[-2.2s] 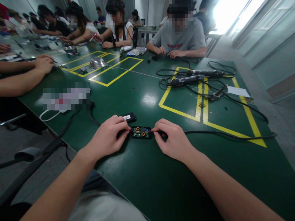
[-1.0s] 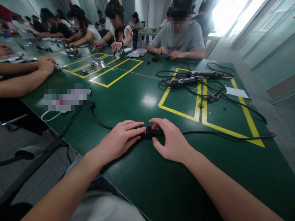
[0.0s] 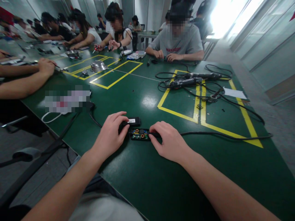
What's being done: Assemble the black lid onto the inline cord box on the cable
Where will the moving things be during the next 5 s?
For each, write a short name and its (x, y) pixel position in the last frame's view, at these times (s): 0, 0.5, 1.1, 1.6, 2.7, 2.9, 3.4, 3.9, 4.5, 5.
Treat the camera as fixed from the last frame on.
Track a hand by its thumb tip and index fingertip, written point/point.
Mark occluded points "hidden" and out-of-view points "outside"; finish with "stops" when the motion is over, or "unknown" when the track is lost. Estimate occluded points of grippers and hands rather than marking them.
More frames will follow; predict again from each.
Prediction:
black lid with white label: (132, 122) (132, 121) (132, 121) (132, 121) (131, 120) (144, 131) (142, 133) (143, 132) (133, 122) (133, 121)
left hand: (127, 125)/(128, 123) (132, 134)/(132, 135) (129, 132)/(132, 135) (128, 132)/(129, 136) (127, 124)/(129, 119) (134, 133)/(141, 127) (136, 137)/(142, 132) (137, 136)/(142, 131) (128, 127)/(128, 129) (131, 133)/(131, 134)
right hand: (151, 135)/(150, 135) (152, 133)/(150, 134) (154, 131)/(152, 136) (153, 131)/(151, 134) (155, 132)/(151, 130) (156, 136)/(151, 128) (148, 139)/(147, 130) (147, 137)/(146, 130) (152, 134)/(149, 134) (152, 133)/(151, 134)

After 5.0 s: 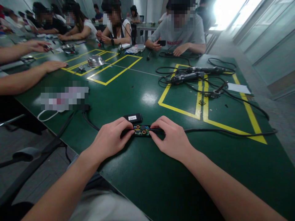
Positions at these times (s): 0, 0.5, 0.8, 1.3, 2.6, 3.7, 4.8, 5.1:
black lid with white label: (133, 118) (133, 118) (134, 119) (130, 116) (142, 128) (134, 117) stops
left hand: (131, 130)/(131, 131) (129, 129)/(132, 132) (127, 124)/(135, 121) (126, 121)/(128, 114) (136, 133)/(143, 126) (132, 131)/(131, 133) (129, 128)/(132, 131) (129, 129)/(132, 132)
right hand: (152, 130)/(151, 131) (154, 129)/(152, 133) (155, 130)/(151, 131) (154, 135)/(149, 124) (148, 134)/(146, 127) (149, 132)/(150, 132) (153, 129)/(153, 133) (152, 130)/(152, 134)

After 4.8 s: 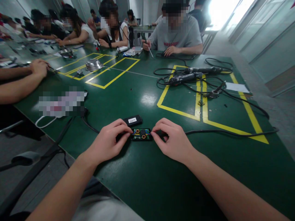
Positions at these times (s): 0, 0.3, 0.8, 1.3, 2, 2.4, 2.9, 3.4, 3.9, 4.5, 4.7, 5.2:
black lid with white label: (133, 121) (133, 121) (133, 121) (128, 120) (143, 133) (143, 133) (140, 120) (137, 115) stops
left hand: (129, 132)/(132, 135) (128, 133)/(132, 136) (129, 132)/(131, 134) (124, 124)/(125, 121) (137, 138)/(145, 133) (138, 137)/(145, 133) (136, 124)/(138, 120) (133, 117)/(134, 114) (138, 125)/(136, 126) (134, 123)/(136, 126) stops
right hand: (153, 132)/(153, 136) (152, 133)/(152, 137) (152, 132)/(153, 138) (153, 133)/(151, 135) (148, 139)/(147, 132) (148, 138)/(147, 132) (150, 136)/(149, 123) (155, 128)/(154, 129) (156, 127)/(156, 130) (162, 128)/(159, 132) stops

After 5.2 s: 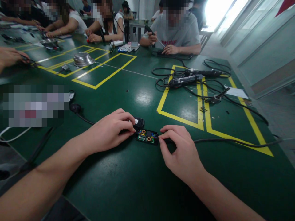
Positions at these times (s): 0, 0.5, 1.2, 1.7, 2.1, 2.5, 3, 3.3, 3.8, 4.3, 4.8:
black lid with white label: (136, 123) (134, 119) (147, 135) (146, 135) (134, 116) (135, 119) (135, 119) (135, 119) (135, 119) (134, 118) (147, 137)
left hand: (132, 131)/(133, 136) (134, 122)/(136, 116) (143, 140)/(150, 132) (143, 140)/(149, 132) (132, 120)/(130, 116) (134, 133)/(132, 134) (134, 135)/(133, 136) (131, 133)/(133, 135) (132, 133)/(130, 137) (133, 122)/(137, 117) (144, 142)/(152, 135)
right hand: (163, 138)/(160, 141) (161, 142)/(158, 132) (152, 140)/(152, 131) (152, 140)/(151, 132) (157, 138)/(155, 137) (156, 138)/(155, 139) (157, 137)/(156, 139) (163, 137)/(161, 142) (161, 137)/(160, 143) (164, 139)/(161, 137) (153, 144)/(152, 133)

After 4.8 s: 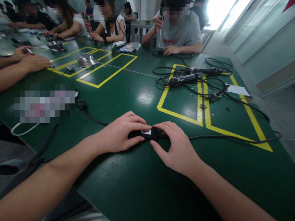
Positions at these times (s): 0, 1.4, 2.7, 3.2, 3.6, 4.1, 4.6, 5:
black lid with white label: (147, 133) (138, 116) (138, 116) (145, 132) (146, 132) (138, 115) stops
left hand: (144, 138)/(152, 131) (135, 124)/(134, 125) (133, 124)/(139, 125) (138, 133)/(147, 127) (139, 137)/(148, 132) (133, 120)/(133, 119) (133, 134)/(132, 135) (131, 132)/(132, 135)
right hand: (153, 139)/(152, 129) (158, 136)/(155, 136) (160, 134)/(158, 138) (156, 139)/(155, 122) (152, 137)/(152, 131) (158, 137)/(156, 137) (156, 137)/(155, 138) (159, 135)/(156, 139)

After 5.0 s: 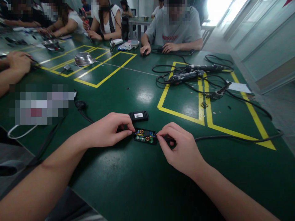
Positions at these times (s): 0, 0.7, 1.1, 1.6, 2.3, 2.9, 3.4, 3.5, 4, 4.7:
black lid with white label: (139, 116) (140, 116) (146, 135) (146, 134) (138, 118) (138, 118) (138, 118) (138, 118) (144, 130) (145, 127)
left hand: (132, 133)/(132, 136) (135, 122)/(141, 117) (137, 137)/(148, 128) (139, 140)/(149, 133) (134, 124)/(136, 121) (132, 131)/(132, 133) (131, 130)/(129, 134) (132, 127)/(133, 129) (138, 133)/(144, 124) (140, 129)/(141, 121)
right hand: (160, 135)/(157, 140) (161, 135)/(157, 133) (155, 140)/(154, 125) (150, 140)/(151, 133) (157, 138)/(155, 139) (159, 135)/(155, 137) (160, 134)/(158, 140) (160, 135)/(157, 139) (156, 141)/(155, 125) (153, 139)/(153, 127)

